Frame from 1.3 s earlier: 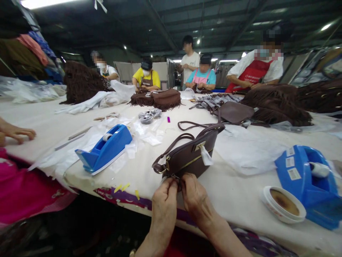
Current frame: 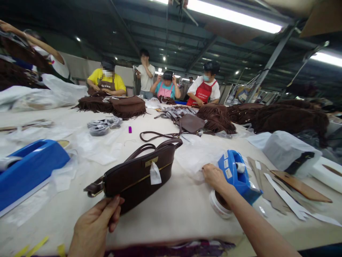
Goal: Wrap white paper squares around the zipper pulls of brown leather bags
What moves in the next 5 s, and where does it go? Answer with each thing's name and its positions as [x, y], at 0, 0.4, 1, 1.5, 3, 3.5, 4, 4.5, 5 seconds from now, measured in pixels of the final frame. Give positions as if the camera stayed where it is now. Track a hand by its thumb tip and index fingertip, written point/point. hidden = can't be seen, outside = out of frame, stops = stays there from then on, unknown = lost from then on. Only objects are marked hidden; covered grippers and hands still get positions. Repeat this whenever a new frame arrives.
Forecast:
white paper square: hidden hidden [209, 171] [123, 218] [121, 214] [117, 205] [121, 200] [119, 197] [119, 197]
left hand: [124, 196]/[122, 204] [123, 195]/[123, 203] [122, 195]/[123, 203] [126, 201]/[122, 199] [116, 198]/[122, 198] [115, 205]/[124, 199] [120, 196]/[124, 197] [122, 195]/[122, 199] [122, 194]/[123, 195]
right hand: [201, 171]/[203, 171] [197, 167]/[199, 165] [212, 170]/[214, 172] [123, 207]/[131, 199] [119, 209]/[124, 218] [119, 200]/[120, 203] [119, 194]/[123, 195] [125, 202]/[122, 197] [125, 201]/[121, 197]

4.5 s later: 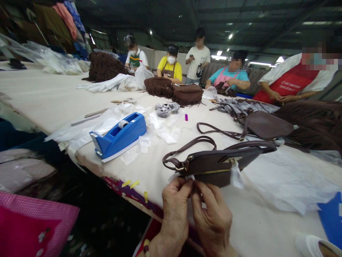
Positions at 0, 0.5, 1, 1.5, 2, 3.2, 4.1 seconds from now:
white paper square: [191, 181] [191, 181] [190, 181] [194, 189] [190, 190] [190, 183] [189, 184]
right hand: [198, 190]/[194, 183] [198, 188]/[194, 183] [194, 195]/[192, 184] [203, 204]/[200, 192] [194, 188]/[191, 189] [195, 199]/[186, 187] [189, 192]/[185, 193]

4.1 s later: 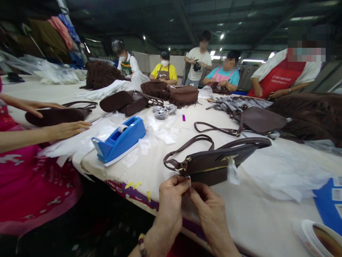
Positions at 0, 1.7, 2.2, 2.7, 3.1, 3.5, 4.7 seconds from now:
brown leather handbag with gold zipper: [215, 164] [202, 164] [215, 163] [214, 161] [215, 162] [216, 162] [216, 168]
white paper square: [188, 181] [181, 184] hidden hidden hidden [188, 181] [188, 190]
left hand: [192, 180]/[190, 182] [189, 181]/[184, 179] [187, 180]/[189, 181] [185, 181]/[188, 180] [189, 185]/[184, 179] [191, 183]/[192, 186] [150, 160]/[155, 162]
right hand: [188, 188]/[186, 189] outside [190, 182]/[191, 192] [188, 176]/[192, 187] [188, 177]/[191, 186] [194, 178]/[192, 185] [189, 183]/[192, 184]

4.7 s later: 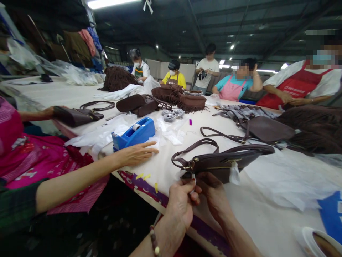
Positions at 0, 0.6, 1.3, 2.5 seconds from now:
brown leather handbag with gold zipper: [220, 166] [218, 164] [222, 167] [212, 163]
white paper square: [193, 183] [193, 180] hidden [187, 178]
left hand: [161, 154]/[165, 156] [193, 179]/[194, 176] [195, 179]/[194, 181] [190, 183]/[188, 182]
right hand: [194, 177]/[197, 180] [200, 181]/[196, 180] [197, 176]/[195, 177] [189, 167]/[185, 173]

